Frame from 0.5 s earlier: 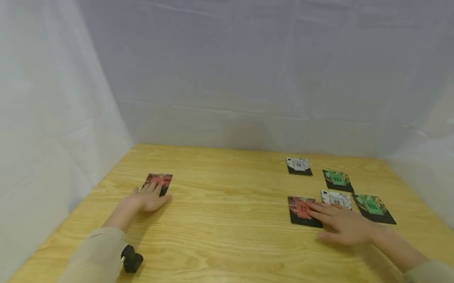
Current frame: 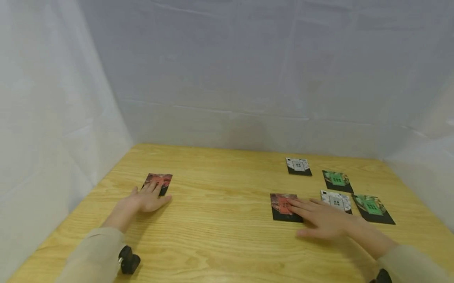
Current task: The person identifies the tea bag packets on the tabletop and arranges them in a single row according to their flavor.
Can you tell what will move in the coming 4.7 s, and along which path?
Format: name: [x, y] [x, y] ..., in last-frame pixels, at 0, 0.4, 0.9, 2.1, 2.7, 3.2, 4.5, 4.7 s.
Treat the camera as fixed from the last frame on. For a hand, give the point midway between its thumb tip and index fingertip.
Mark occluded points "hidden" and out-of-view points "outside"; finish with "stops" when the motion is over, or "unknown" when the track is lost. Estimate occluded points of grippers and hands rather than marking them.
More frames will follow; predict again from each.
red tea bag packet: [286, 207] [274, 203] hidden hidden [198, 191] [192, 189] stops
right hand: [284, 215] [272, 213] unknown

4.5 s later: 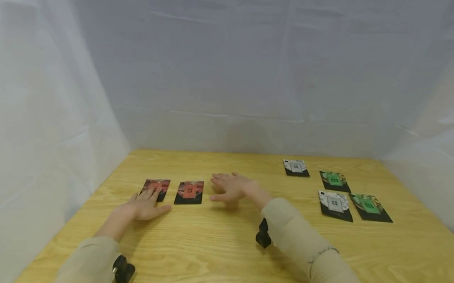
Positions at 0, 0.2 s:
right hand: [205, 186] [218, 179]

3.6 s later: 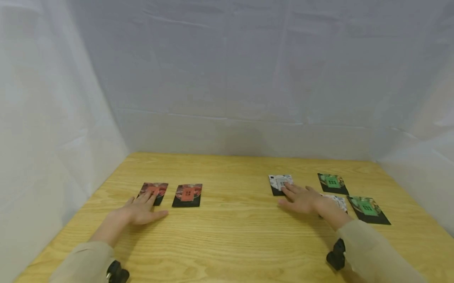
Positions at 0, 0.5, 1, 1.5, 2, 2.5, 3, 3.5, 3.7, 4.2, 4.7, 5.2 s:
white tea bag packet: [281, 184] [275, 189] [267, 193] [258, 195] [248, 196] [237, 197] hidden hidden hidden hidden [224, 195] [224, 195]

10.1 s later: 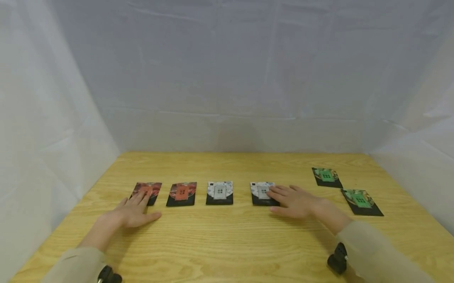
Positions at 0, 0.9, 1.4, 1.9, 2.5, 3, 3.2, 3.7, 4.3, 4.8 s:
green tea bag packet: [327, 178] [327, 178] [327, 178] [327, 178] [326, 177] [325, 178] [324, 180] [319, 183] [312, 186] [305, 191]

